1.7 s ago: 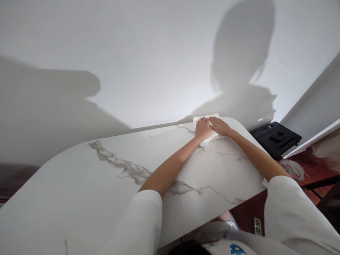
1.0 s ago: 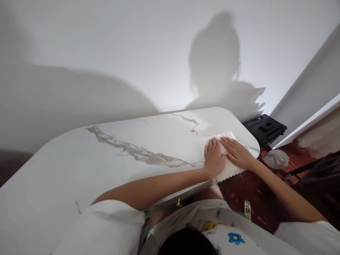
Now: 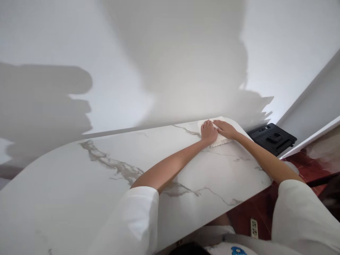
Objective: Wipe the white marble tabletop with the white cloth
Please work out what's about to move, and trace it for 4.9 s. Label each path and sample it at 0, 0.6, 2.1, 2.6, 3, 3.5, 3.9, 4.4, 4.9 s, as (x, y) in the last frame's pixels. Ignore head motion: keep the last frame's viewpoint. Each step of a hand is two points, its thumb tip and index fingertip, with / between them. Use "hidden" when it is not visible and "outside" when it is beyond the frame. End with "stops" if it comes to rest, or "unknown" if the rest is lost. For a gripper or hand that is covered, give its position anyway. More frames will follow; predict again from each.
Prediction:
white cloth with scalloped edges: (214, 132) (224, 125) outside outside (55, 164) (100, 147) (66, 196) outside (104, 185)
left hand: (214, 127)/(211, 121) (225, 120)/(223, 116) outside/(67, 231) outside/(12, 191) (43, 158)/(60, 146) (91, 143)/(102, 135) (50, 191)/(71, 170) outside/(55, 222) (96, 178)/(102, 163)
right hand: (216, 129)/(212, 123) (226, 122)/(223, 117) outside/(50, 242) outside (40, 163)/(48, 147) (91, 147)/(98, 135) (47, 200)/(66, 172) outside/(39, 232) (97, 187)/(97, 167)

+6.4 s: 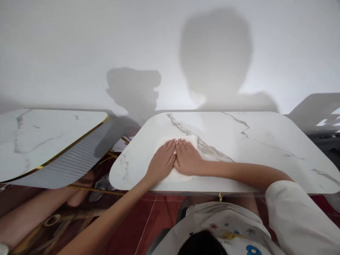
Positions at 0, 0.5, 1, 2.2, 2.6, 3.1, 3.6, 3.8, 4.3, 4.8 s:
white cloth with scalloped edges: (176, 159) (200, 171) (200, 130) (204, 137) (199, 169) (221, 172) (213, 132) (213, 121) (230, 119) (230, 142)
left hand: (174, 153)/(178, 141) (199, 165)/(198, 151) (200, 126)/(199, 120) (204, 132)/(206, 125) (198, 164)/(201, 149) (220, 165)/(222, 150) (214, 128)/(214, 120) (214, 119)/(213, 113) (232, 114)/(232, 110) (231, 139)/(231, 128)
right hand: (175, 158)/(177, 143) (201, 172)/(197, 154) (200, 129)/(198, 121) (204, 137)/(205, 127) (199, 170)/(198, 152) (222, 173)/(218, 153) (215, 132)/(211, 121) (215, 122)/(212, 114) (231, 118)/(229, 111) (231, 143)/(229, 130)

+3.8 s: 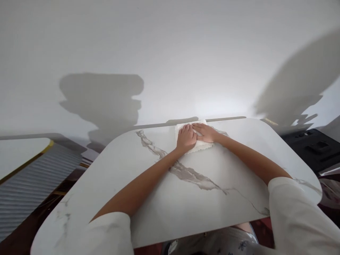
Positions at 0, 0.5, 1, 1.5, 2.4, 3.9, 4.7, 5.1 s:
white cloth with scalloped edges: (193, 135) (211, 130) (212, 159) (227, 208) (205, 128) (259, 167) (226, 126) (238, 126)
left hand: (194, 133)/(193, 126) (213, 125)/(213, 120) (212, 155)/(212, 143) (226, 209)/(222, 176) (206, 124)/(207, 120) (262, 165)/(258, 152) (229, 124)/(227, 119) (241, 124)/(239, 118)
right hand: (195, 137)/(191, 127) (213, 129)/(210, 121) (213, 160)/(210, 145) (233, 211)/(221, 183) (209, 125)/(208, 120) (262, 164)/(257, 150) (229, 125)/(225, 119) (240, 124)/(236, 118)

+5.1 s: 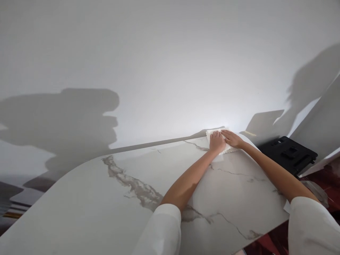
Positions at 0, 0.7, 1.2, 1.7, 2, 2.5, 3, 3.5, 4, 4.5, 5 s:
white cloth with scalloped edges: (220, 141) (248, 197) (265, 175) (242, 144) (227, 141) (176, 149) (97, 169) outside outside (92, 205) (123, 161)
left hand: (223, 139)/(221, 133) (252, 194)/(245, 175) (269, 174)/(261, 159) (245, 142)/(242, 135) (230, 139)/(227, 132) (176, 145)/(178, 143) (90, 163)/(103, 155) outside/(21, 225) outside (85, 199)/(98, 182) (120, 155)/(128, 149)
right hand: (222, 139)/(218, 133) (254, 192)/(244, 175) (267, 171)/(258, 159) (245, 142)/(239, 135) (230, 138)/(226, 132) (177, 146)/(175, 141) (92, 166)/(100, 158) outside/(11, 229) outside (84, 206)/(94, 186) (122, 158)/(125, 149)

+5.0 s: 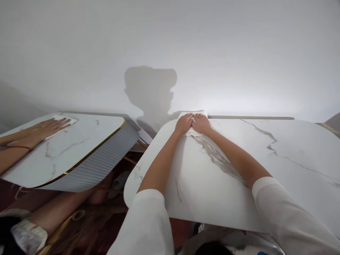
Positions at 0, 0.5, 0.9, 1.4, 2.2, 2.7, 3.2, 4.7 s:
white cloth with scalloped edges: (192, 124) (203, 134) (189, 161) (203, 186) (210, 126) (226, 130) (213, 167) (235, 123)
left hand: (191, 119)/(195, 115) (201, 129)/(205, 123) (186, 157)/(192, 146) (201, 179)/(203, 163) (210, 121)/(212, 118) (226, 126)/(228, 120) (212, 163)/(214, 150) (238, 120)/(238, 117)
right hand: (193, 121)/(194, 115) (202, 132)/(205, 124) (186, 164)/(191, 148) (204, 189)/(202, 167) (212, 124)/(210, 117) (227, 129)/(228, 120) (214, 169)/(215, 152) (238, 123)/(237, 115)

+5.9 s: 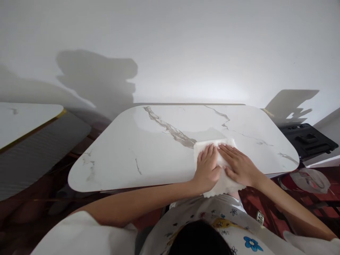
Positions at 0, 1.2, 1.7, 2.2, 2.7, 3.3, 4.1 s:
white cloth with scalloped edges: (218, 166) (216, 111) (225, 126) (240, 157) (243, 137) (225, 112) (245, 129)
left hand: (216, 165)/(218, 145) (218, 107)/(219, 105) (226, 123)/(227, 116) (238, 150)/(240, 139) (247, 131)/(245, 124) (228, 108)/(229, 106) (248, 126)/(247, 119)
right hand: (223, 166)/(216, 148) (218, 109)/(216, 103) (227, 124)/(225, 116) (241, 154)/(237, 139) (248, 134)/(243, 124) (228, 110)/(226, 104) (248, 128)/(246, 119)

